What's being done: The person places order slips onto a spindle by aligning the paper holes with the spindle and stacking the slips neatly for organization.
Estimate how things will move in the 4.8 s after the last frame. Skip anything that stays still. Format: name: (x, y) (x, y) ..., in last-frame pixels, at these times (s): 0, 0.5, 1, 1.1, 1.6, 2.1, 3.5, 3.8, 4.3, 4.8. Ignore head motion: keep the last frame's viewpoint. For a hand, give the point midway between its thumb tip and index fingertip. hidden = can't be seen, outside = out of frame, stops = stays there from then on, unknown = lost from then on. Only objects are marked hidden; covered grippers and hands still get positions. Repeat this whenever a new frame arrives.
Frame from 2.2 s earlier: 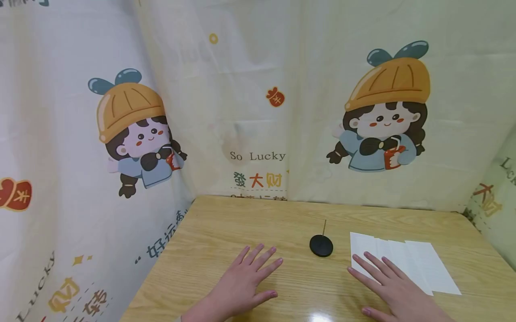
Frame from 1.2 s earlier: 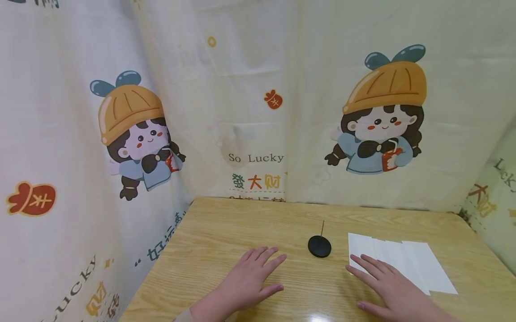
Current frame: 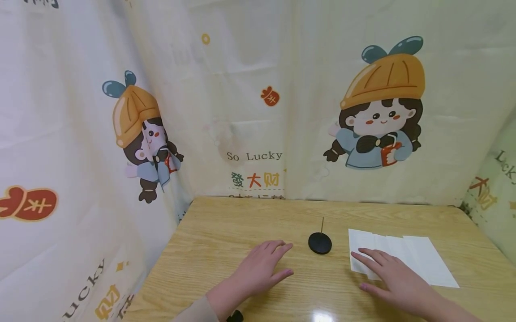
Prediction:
white lined order slip: (362, 246) (362, 246) (362, 246) (362, 246) (362, 246) (362, 246) (362, 246) (362, 246) (362, 246) (361, 259)
left hand: (293, 261) (297, 252) (299, 248) (299, 247) (302, 245) (306, 246) (315, 243) (317, 243) (319, 247) (321, 248)
right hand: (356, 273) (360, 266) (364, 260) (365, 259) (366, 253) (371, 250) (367, 244) stops

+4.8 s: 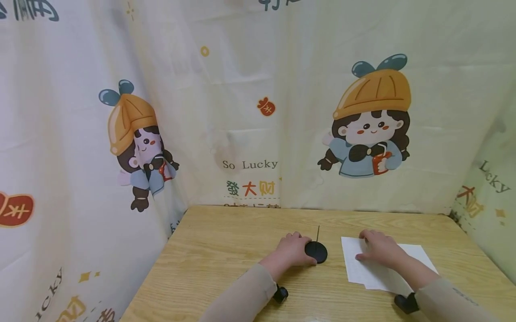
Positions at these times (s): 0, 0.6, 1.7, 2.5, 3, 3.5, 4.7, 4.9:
white lined order slip: (355, 261) (355, 260) (353, 256) (348, 253) (347, 248) (340, 248) (332, 251) (332, 252)
right hand: (360, 252) (359, 251) (360, 238) (355, 233) (354, 227) (347, 226) (338, 229) (338, 229)

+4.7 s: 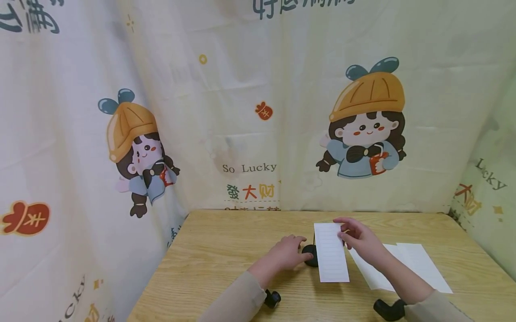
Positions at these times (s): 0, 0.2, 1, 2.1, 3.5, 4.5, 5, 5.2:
left hand: (310, 251) (309, 249) (307, 240) (315, 227) stops

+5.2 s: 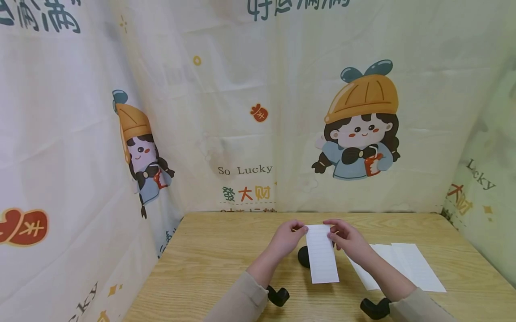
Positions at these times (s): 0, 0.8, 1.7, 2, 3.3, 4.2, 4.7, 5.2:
white lined order slip: (322, 253) (322, 254) (322, 258) (321, 259) (321, 263) (321, 270) stops
left hand: (309, 230) (310, 231) (309, 235) (309, 236) (308, 243) (308, 250) stops
right hand: (327, 230) (327, 231) (326, 236) (326, 238) (326, 243) (325, 252) stops

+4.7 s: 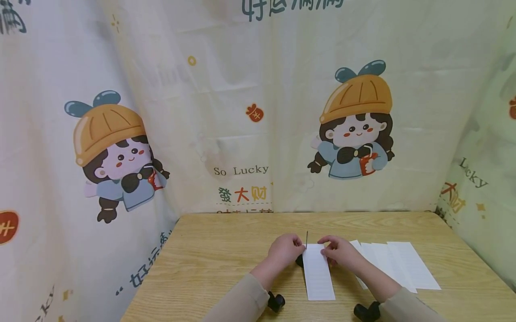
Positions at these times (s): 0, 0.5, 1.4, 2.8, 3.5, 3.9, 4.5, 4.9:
white lined order slip: (362, 284) (362, 284) (362, 284) (362, 284) (362, 284) (362, 284) (362, 284) (358, 254)
right hand: (321, 251) (321, 255) (321, 258) (348, 258) (360, 255) (359, 252) stops

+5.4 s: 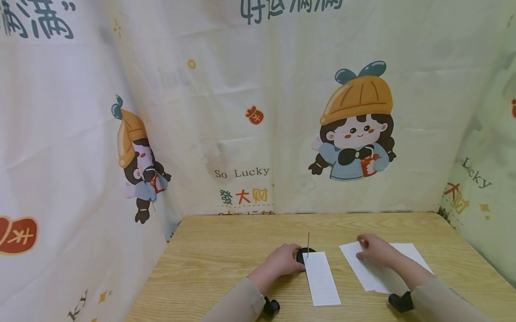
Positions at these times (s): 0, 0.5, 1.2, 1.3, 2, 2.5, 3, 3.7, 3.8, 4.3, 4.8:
white lined order slip: (363, 267) (363, 267) (362, 266) (360, 265) (358, 259) (355, 260) (349, 267) (346, 269) (345, 269) (332, 264) (326, 259)
right hand: (359, 251) (358, 252) (362, 245) (362, 244) (366, 238) (362, 236) (358, 236) (351, 234) (350, 234) (339, 232) (334, 232)

